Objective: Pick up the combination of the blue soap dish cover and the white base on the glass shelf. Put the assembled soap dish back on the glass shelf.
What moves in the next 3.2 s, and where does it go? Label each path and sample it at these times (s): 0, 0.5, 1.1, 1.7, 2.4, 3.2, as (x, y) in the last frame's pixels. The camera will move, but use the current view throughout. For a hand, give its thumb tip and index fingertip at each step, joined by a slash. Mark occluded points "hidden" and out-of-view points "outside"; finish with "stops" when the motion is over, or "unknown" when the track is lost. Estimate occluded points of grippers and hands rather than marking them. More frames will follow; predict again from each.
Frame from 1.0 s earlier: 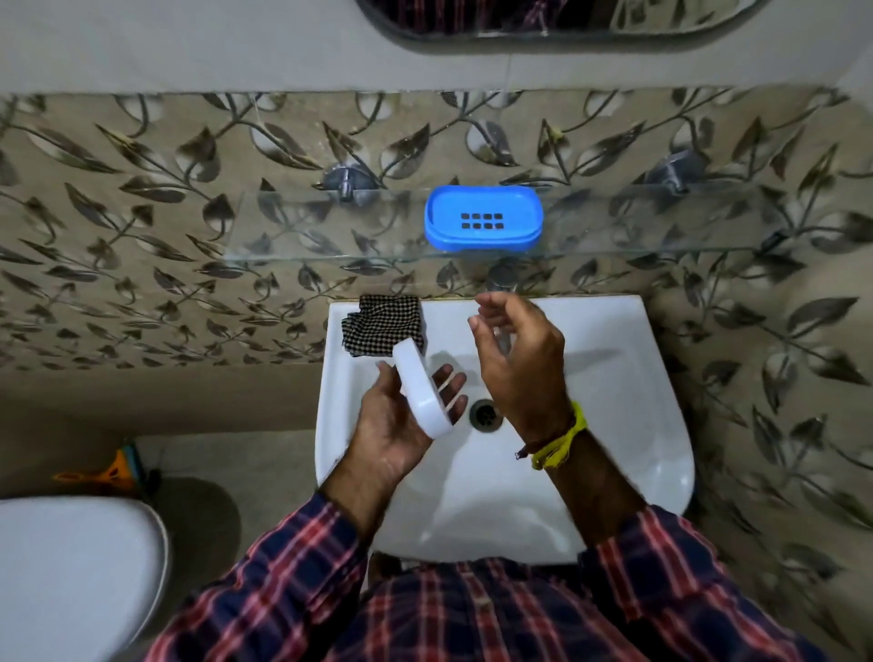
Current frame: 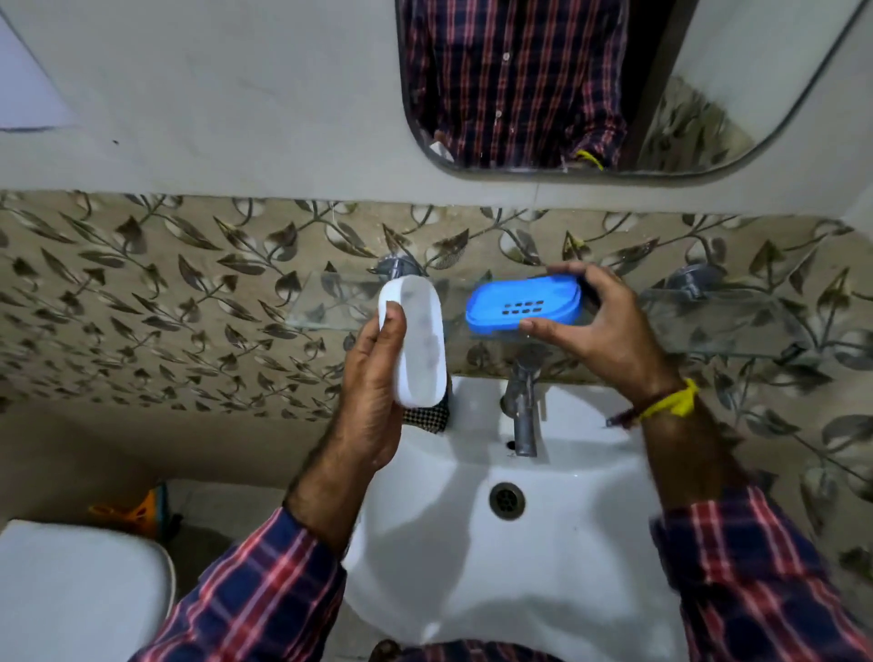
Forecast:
white plastic soap dish half: (415, 341) (474, 356) (500, 377) (500, 382) (514, 348) (525, 294)
blue slotted soap dish half: (522, 303) (539, 373) (527, 386) (524, 393) (536, 366) (522, 325)
left hand: (399, 311)/(417, 302) (474, 325)/(478, 293) (508, 350)/(494, 310) (511, 356)/(489, 314) (537, 409)/(499, 294) (507, 332)/(489, 253)
right hand: (521, 325)/(546, 273) (540, 326)/(543, 300) (539, 336)/(538, 317) (529, 341)/(522, 323) (546, 332)/(555, 314) (564, 315)/(575, 300)

